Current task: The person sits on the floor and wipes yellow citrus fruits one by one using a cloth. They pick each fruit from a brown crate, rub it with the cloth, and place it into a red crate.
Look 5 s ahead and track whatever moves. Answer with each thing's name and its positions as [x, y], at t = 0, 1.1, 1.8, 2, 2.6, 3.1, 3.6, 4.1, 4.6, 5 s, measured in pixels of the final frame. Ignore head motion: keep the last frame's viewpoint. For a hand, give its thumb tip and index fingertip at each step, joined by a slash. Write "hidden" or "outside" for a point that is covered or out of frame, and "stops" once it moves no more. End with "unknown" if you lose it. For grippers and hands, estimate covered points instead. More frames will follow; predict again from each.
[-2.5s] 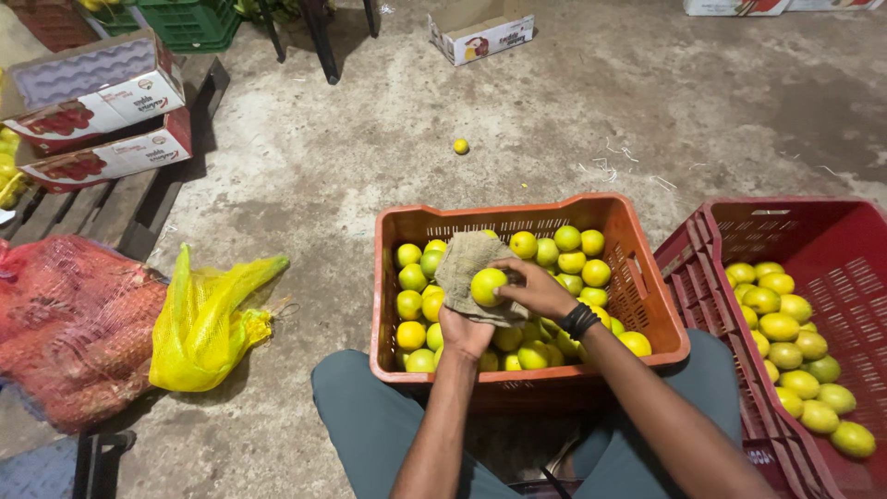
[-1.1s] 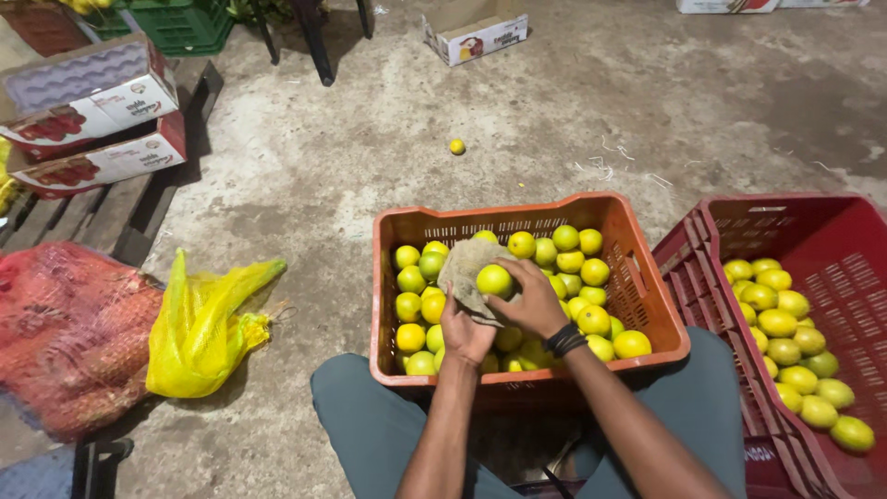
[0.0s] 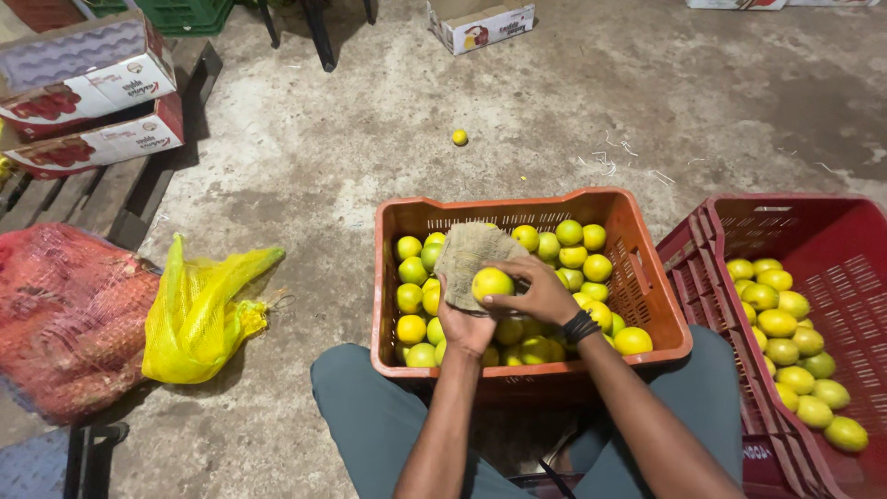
large yellow citrus fruit: [492, 286] [493, 275] [497, 268] [490, 279] [490, 277] [479, 290] [487, 286] [492, 277] [490, 269] [492, 289]
right hand: [491, 303]/[488, 268] [487, 298]/[480, 255] [487, 284]/[493, 248] [490, 290]/[484, 252] [483, 286]/[499, 245] [480, 312]/[476, 266] [484, 294]/[480, 263] [482, 296]/[490, 257] [481, 292]/[494, 249] [493, 307]/[486, 267]

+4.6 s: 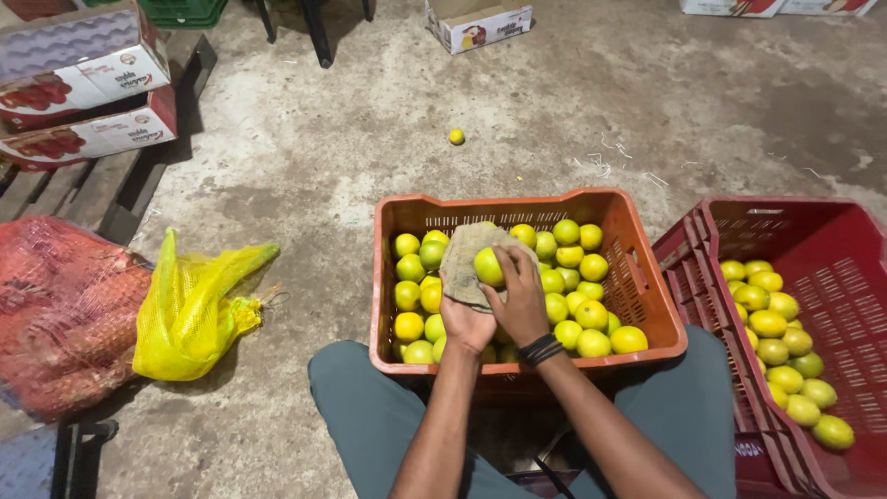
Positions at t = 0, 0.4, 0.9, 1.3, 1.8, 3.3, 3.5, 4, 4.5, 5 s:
large yellow citrus fruit: [492, 266] [493, 286] [488, 291] [497, 263] [497, 268] [500, 286] [505, 261] [495, 271] [501, 289] [498, 298]
left hand: [442, 270]/[472, 247] [443, 273]/[471, 252] [440, 271]/[472, 248] [442, 270]/[472, 244] [442, 273]/[474, 248] [455, 271]/[488, 253] [453, 272]/[482, 252] [450, 275]/[476, 254] [453, 273]/[481, 254] [462, 276]/[484, 256]
right hand: [482, 289]/[496, 246] [494, 304]/[488, 264] [487, 310]/[487, 273] [495, 283]/[508, 245] [496, 282]/[506, 251] [500, 298]/[511, 264] [496, 275]/[511, 245] [501, 264]/[505, 238] [505, 298]/[501, 273] [501, 318]/[486, 281]

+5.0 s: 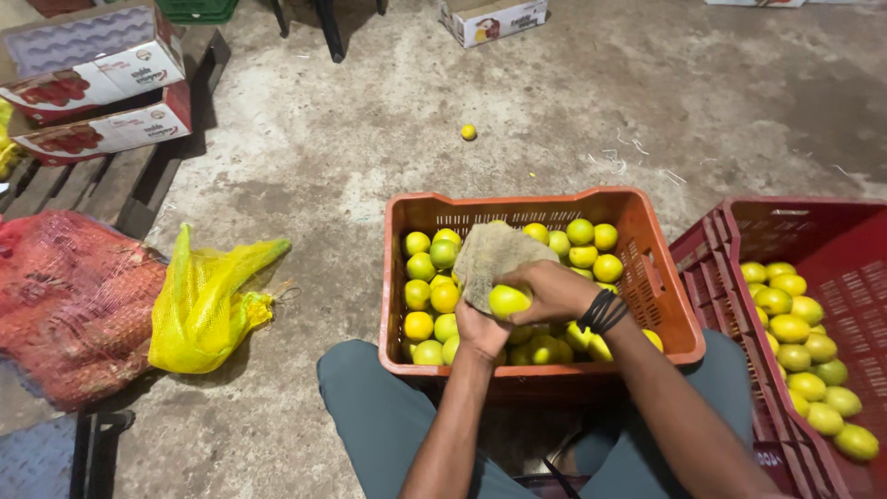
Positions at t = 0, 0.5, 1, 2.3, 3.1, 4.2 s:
beige burlap cloth: [499, 265] [503, 278] [501, 277] [497, 274] [473, 259] [492, 269]
large yellow citrus fruit: [509, 301] [517, 270] [520, 273] [684, 281] [882, 414] [882, 414]
green-yellow citrus fruit: hidden hidden hidden [547, 346] [549, 349] [505, 263]
left hand: [472, 277]/[494, 257] [484, 278]/[505, 262] [482, 276]/[500, 258] [458, 276]/[479, 255] [409, 289]/[446, 249] [446, 272]/[480, 245]
right hand: [512, 320]/[496, 283] [502, 266]/[519, 251] [512, 298]/[508, 254] [668, 296]/[695, 273] [542, 365]/[548, 331] [511, 278]/[518, 248]

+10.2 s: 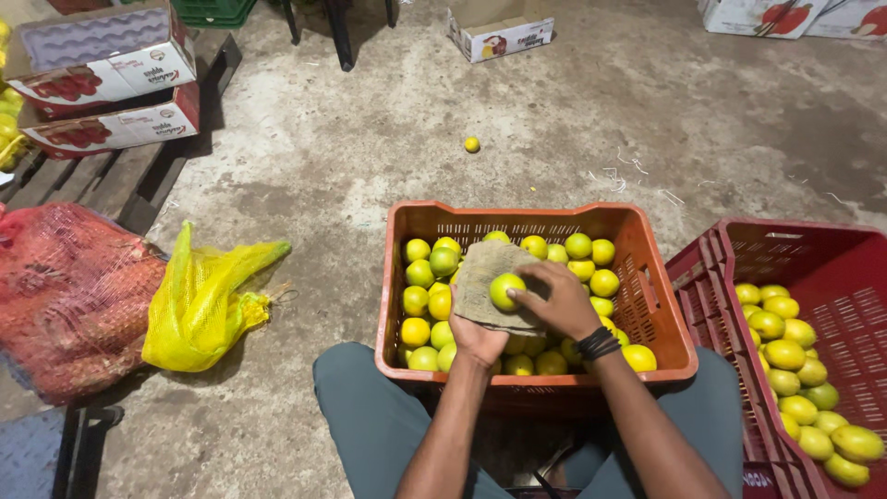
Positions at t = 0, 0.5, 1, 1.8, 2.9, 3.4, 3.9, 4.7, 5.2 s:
green-yellow citrus fruit: [507, 291] [511, 288] [508, 293] [508, 281] [512, 277] [511, 290] [526, 281] [517, 307] [534, 284]
left hand: [452, 285]/[483, 261] [451, 285]/[483, 263] [451, 285]/[484, 263] [452, 286]/[484, 263] [451, 285]/[484, 262] [458, 286]/[487, 265] [484, 286]/[504, 274] [487, 292]/[508, 281] [496, 294]/[514, 285]
right hand: [509, 301]/[517, 272] [512, 293]/[517, 263] [511, 294]/[518, 271] [502, 298]/[515, 264] [503, 297]/[516, 263] [502, 304]/[503, 270] [511, 296]/[533, 264] [508, 319]/[518, 283] [514, 298]/[535, 264]

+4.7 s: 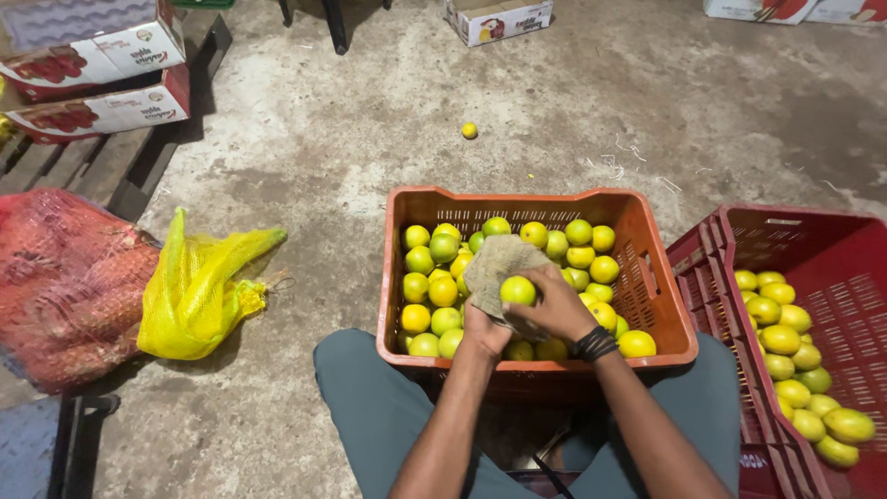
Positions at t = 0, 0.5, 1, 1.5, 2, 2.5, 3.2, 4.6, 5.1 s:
beige burlap cloth: [504, 279] [509, 281] [505, 276] [505, 244] [501, 247] [500, 250] [503, 249] [500, 254] [504, 259]
green-yellow citrus fruit: [518, 292] [535, 270] [529, 273] [518, 274] [515, 258] [518, 258] [515, 271] [510, 270] [506, 275]
left hand: [488, 278]/[508, 268] [497, 280]/[515, 271] [491, 277]/[508, 263] [467, 247]/[492, 230] [457, 251]/[493, 228] [460, 251]/[495, 230] [455, 253]/[491, 232] [458, 257]/[490, 239] [461, 258]/[488, 241]
right hand: [509, 305]/[519, 269] [516, 284]/[537, 250] [514, 293]/[539, 258] [512, 291]/[519, 257] [509, 284]/[516, 236] [510, 274]/[524, 232] [510, 285]/[520, 248] [501, 281]/[509, 242] [500, 293]/[493, 253]

